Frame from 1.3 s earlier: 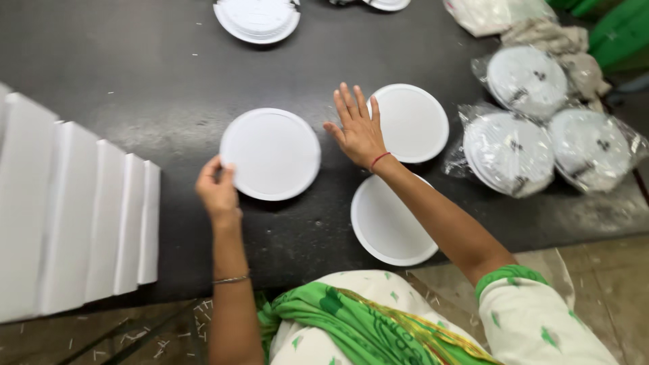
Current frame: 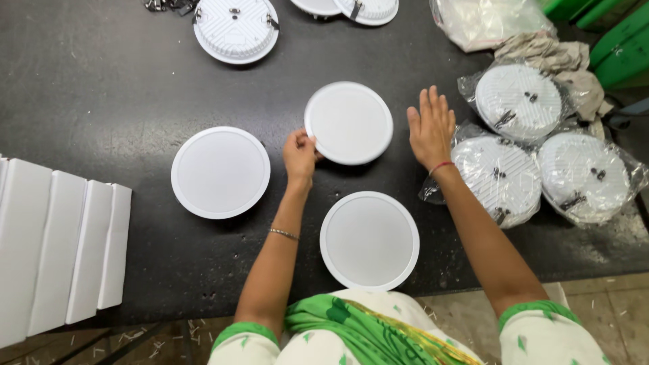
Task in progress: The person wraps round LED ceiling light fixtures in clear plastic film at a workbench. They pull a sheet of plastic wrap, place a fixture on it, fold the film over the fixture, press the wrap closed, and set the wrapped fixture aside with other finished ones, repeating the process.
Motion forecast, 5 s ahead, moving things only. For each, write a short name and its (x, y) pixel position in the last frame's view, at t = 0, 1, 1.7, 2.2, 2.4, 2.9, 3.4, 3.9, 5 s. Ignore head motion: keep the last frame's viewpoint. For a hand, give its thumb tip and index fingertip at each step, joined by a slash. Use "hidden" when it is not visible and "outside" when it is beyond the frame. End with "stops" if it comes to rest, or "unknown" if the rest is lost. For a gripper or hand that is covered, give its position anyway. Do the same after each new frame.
round white LED fixture: (220, 172) (260, 163) (267, 164) stops
round white LED fixture: (349, 123) (340, 104) stops
round white LED fixture: (369, 241) (367, 193) (371, 197) stops
white cloth sack: (555, 294) (555, 294) (555, 294) (504, 337) (508, 346) outside outside (552, 359) (498, 330)
clear plastic bag: hidden hidden hidden hidden hidden hidden hidden (583, 308) (505, 308)
left hand: (314, 134)/(311, 127) (224, 191)/(204, 175) (499, 325)/(515, 303) (486, 322)/(487, 303) (493, 316)/(515, 296) outside/(635, 352) (560, 324)/(579, 297) (543, 327)/(556, 293) (471, 338)/(492, 348)
right hand: (410, 112)/(423, 93) (418, 197)/(425, 194) (489, 326)/(523, 311) outside/(466, 356) outside (529, 335)/(526, 322) (526, 306)/(540, 297) (590, 322)/(611, 317) (565, 304)/(568, 237)

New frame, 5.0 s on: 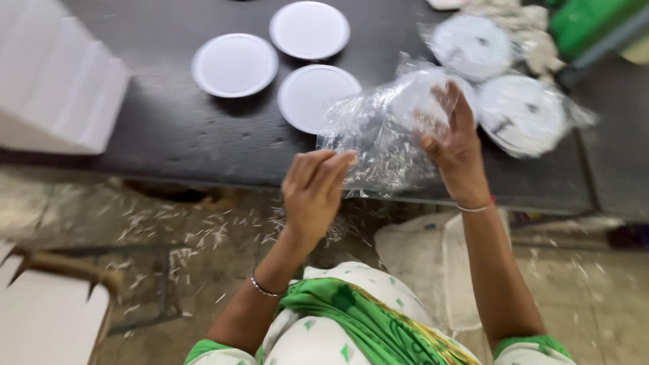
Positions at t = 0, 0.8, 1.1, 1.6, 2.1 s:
clear plastic bag: (380, 137) (193, 156) (220, 169) (195, 138) (196, 140)
left hand: (351, 163)/(354, 150) (219, 196)/(220, 181) (249, 225)/(258, 211) (228, 172)/(222, 171) (259, 147)/(262, 132)
right hand: (430, 137)/(446, 90) (236, 204)/(224, 189) (195, 177)/(188, 139) (239, 184)/(231, 163) (320, 121)/(316, 102)

